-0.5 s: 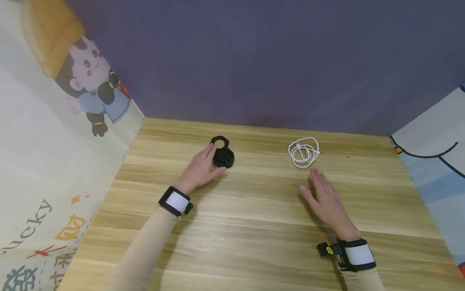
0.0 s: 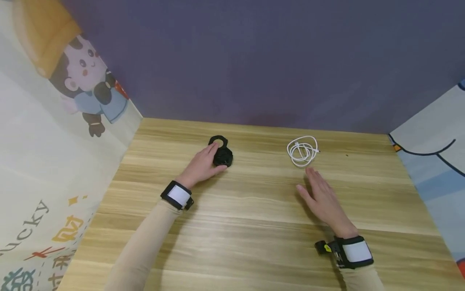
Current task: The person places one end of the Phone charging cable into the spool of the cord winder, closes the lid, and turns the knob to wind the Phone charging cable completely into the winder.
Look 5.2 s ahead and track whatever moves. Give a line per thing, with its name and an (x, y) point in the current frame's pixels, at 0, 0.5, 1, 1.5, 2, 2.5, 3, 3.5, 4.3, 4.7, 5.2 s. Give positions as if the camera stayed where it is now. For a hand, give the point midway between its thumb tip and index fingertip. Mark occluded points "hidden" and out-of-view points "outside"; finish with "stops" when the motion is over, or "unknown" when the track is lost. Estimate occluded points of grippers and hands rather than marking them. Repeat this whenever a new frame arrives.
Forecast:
black cord winder: (222, 154) (223, 154) (223, 154) (227, 154) (238, 158) (249, 166) (255, 178) (260, 187) stops
left hand: (224, 155) (226, 155) (227, 155) (230, 156) (241, 161) (251, 171) (257, 182) (263, 192) (263, 194) (261, 195) (260, 196)

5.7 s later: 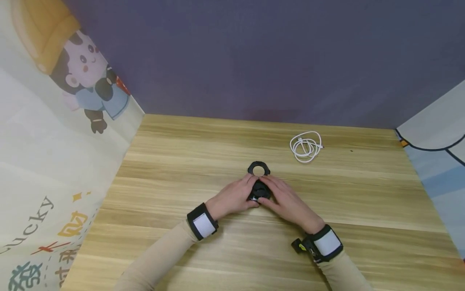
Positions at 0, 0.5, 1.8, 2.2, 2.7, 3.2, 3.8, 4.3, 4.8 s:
left hand: (262, 193) (262, 193) (262, 193) (262, 192) (262, 192) (260, 190) (255, 193) (253, 195) (248, 197)
right hand: (262, 190) (261, 191) (261, 190) (261, 191) (261, 190) (263, 186) (282, 162) (300, 146) (307, 142)

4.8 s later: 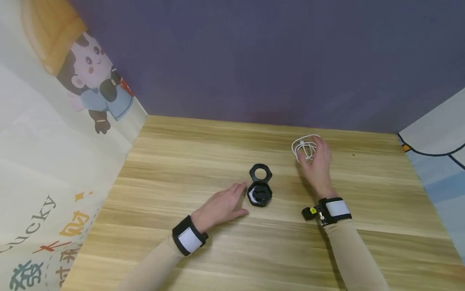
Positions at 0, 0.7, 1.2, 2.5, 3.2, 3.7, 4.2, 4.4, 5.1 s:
white charging cable: (306, 149) (308, 150) (306, 150) (292, 152) (274, 159) (275, 166) (280, 160) (283, 154) (292, 136)
left hand: (250, 199) (249, 200) (249, 197) (254, 175) (264, 155) (272, 151) (270, 152) (268, 149) (262, 136)
right hand: (309, 145) (324, 147) (326, 147) (310, 144) (287, 152) (285, 156) (293, 148) (299, 142) (313, 122)

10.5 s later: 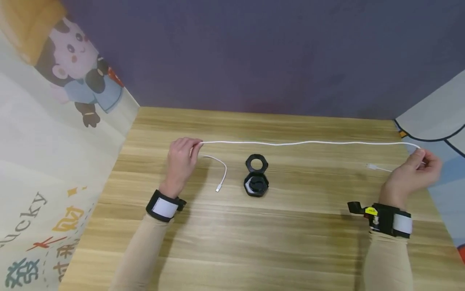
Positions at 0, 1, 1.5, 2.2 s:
white charging cable: (307, 141) (293, 150) (287, 149) (288, 150)
left hand: (203, 143) (206, 141) (216, 141) (226, 145)
right hand: (426, 149) (395, 151) (367, 147) (353, 156)

